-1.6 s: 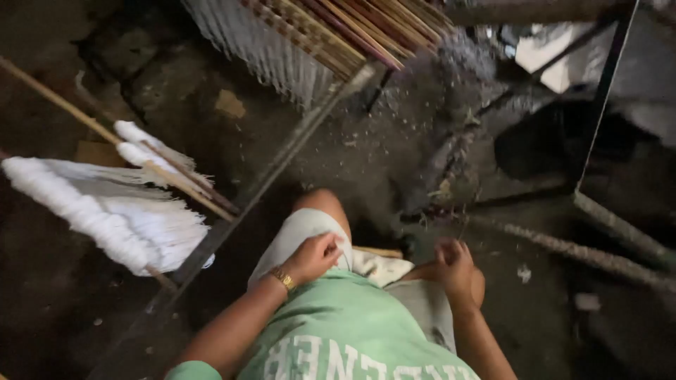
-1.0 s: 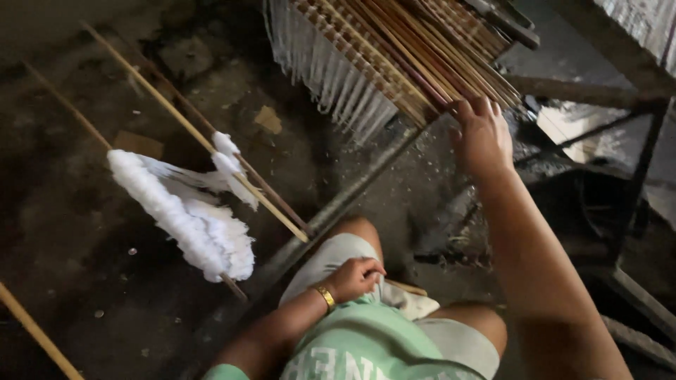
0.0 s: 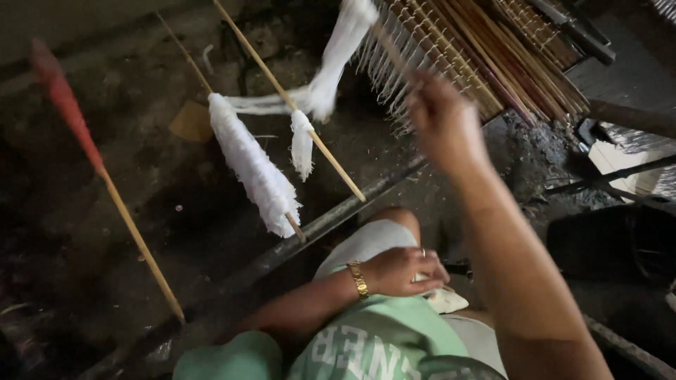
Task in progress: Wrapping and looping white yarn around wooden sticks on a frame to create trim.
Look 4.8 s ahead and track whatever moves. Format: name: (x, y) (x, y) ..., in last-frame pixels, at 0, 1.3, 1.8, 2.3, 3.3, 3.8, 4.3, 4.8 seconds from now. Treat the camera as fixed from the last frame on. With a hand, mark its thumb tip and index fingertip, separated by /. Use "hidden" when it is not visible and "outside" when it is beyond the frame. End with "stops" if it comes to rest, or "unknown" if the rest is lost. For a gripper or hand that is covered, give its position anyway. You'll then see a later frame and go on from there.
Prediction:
brown wooden stick: (382, 38) hidden (603, 121) (594, 127) (441, 134) hidden hidden hidden
small bundle of white yarn strands: (340, 51) hidden (522, 194) (529, 195) (475, 211) (494, 209) (539, 232) (594, 261)
left hand: (441, 282)/(443, 279) (338, 137)/(302, 97) (333, 148)/(299, 100) (330, 151)/(298, 102) (493, 200)/(509, 180) (429, 223)/(431, 196) (479, 254)/(480, 208) (430, 251)/(435, 246)

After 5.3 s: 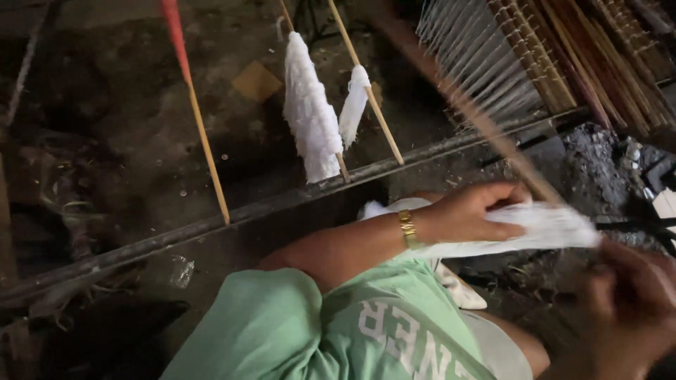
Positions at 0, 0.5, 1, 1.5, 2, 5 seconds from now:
brown wooden stick: (477, 118) (487, 161) (497, 206) (515, 203) (523, 214) (458, 235)
small bundle of white yarn strands: (512, 230) (669, 296) (519, 262) (559, 269) (551, 276) (485, 279)
left hand: (517, 233)/(526, 202) (457, 231)/(454, 212) (407, 103)/(426, 115) (391, 103)/(401, 87) (380, 100)/(398, 97) (367, 122)/(378, 133)
right hand: (610, 272)/(613, 241) (618, 299)/(617, 268) (633, 340)/(636, 327) (668, 347)/outside outside (577, 349)/(598, 302)

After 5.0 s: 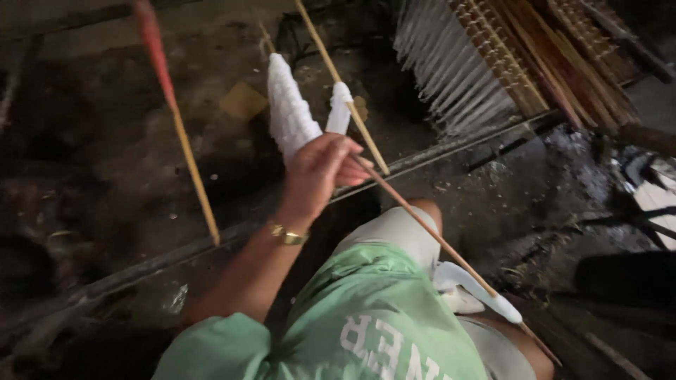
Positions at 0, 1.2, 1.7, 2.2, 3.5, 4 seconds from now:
brown wooden stick: (444, 245) hidden (510, 218) (495, 169) (501, 170) (514, 169)
small bundle of white yarn strands: (473, 287) hidden (503, 253) (524, 220) (517, 239) (523, 232)
left hand: (347, 139)/(359, 149) (427, 147)/(440, 89) (492, 206)/(514, 206) (515, 214)/(519, 205) (481, 168)/(490, 171) (509, 189)/(509, 187)

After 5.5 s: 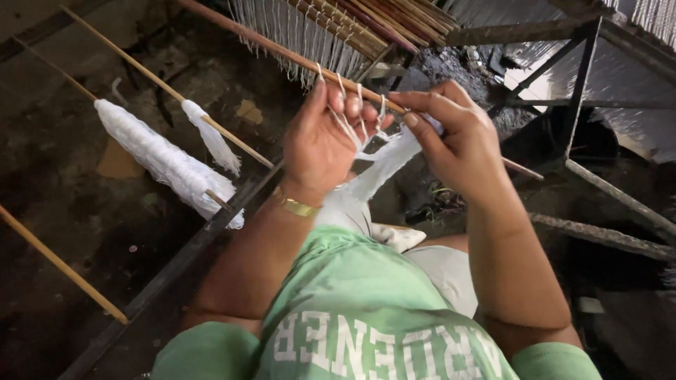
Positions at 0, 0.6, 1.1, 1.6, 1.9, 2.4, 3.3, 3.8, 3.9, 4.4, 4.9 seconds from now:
brown wooden stick: (354, 88) (399, 96) (470, 25) outside (488, 8) (466, 8) outside outside outside outside outside
small bundle of white yarn strands: (389, 160) (429, 164) (501, 87) (542, 103) (502, 118) (488, 121) (475, 108) (501, 72) (508, 64) (512, 76) (445, 102)
left hand: (318, 86)/(339, 113) (262, 71)/(271, 68) (278, 96)/(300, 118) (353, 57)/(359, 44) outside (393, 12)/outside (376, 26)/outside (357, 152)/(339, 139) (366, 151)/(357, 137) (425, 135)/(413, 149) (433, 9)/(445, 11)
right hand: (406, 115)/(395, 95) (451, 119)/(450, 113) unknown

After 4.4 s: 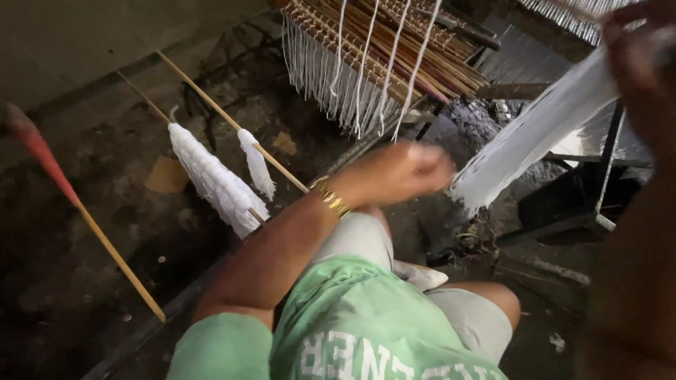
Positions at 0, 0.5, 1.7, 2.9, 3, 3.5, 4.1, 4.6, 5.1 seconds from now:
brown wooden stick: (565, 8) (424, 57) (401, 66) (388, 69) (388, 71) (383, 63) (381, 62) (357, 68) (348, 66)
small bundle of white yarn strands: (533, 132) (469, 150) (455, 156) (448, 159) (443, 159) (449, 162) (447, 162) (433, 158) (430, 165)
left hand: (449, 178)/(438, 189) (461, 74)/(472, 76) (412, 88)/(420, 87) (455, 128)/(456, 125) (452, 126)/(457, 123) (447, 132)/(443, 125) (446, 133)/(443, 128) (406, 111)/(413, 106) (443, 134)/(443, 135)
right hand: (605, 25)/(610, 23) (552, 94)/(533, 87) (489, 106)/(492, 100) (504, 92)/(486, 97) (479, 107)/(486, 106) (468, 103)/(482, 111) (463, 104)/(474, 112) (458, 112)/(465, 119) (439, 122)/(465, 119)

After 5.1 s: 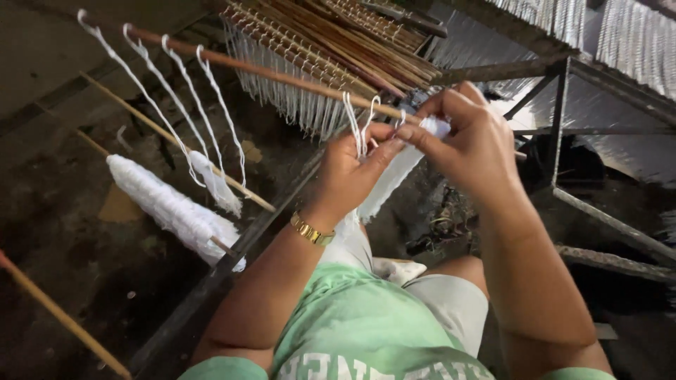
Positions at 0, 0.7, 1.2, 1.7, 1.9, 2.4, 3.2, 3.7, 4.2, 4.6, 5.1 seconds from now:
brown wooden stick: (290, 81) (289, 73) (307, 51) (335, 47) (331, 46) outside (367, 10) (385, 17) (297, 55) (278, 62) (262, 69)
small bundle of white yarn strands: (391, 174) (403, 154) (429, 144) (428, 116) (423, 131) (448, 75) (461, 118) (465, 134) (398, 141) (406, 148) (384, 148)
left hand: (399, 142)/(400, 142) (318, 105)/(333, 104) (352, 78)/(366, 106) (269, 58)/(280, 47) (274, 61)/(289, 58) (285, 113)/(299, 140) (196, 34)/outside (303, 41)/outside (347, 73)/(363, 61) (351, 89)/(361, 89) (379, 108)/(388, 100)
right hand: (394, 130)/(419, 123) (445, 114)/(443, 114) (459, 85)/(464, 84) (461, 72)/(464, 65) (451, 69)/(458, 66) outside (508, 45)/(520, 42) (503, 47)/(523, 54) (442, 79)/(434, 79) (424, 81)/(430, 78) (415, 90)/(410, 107)

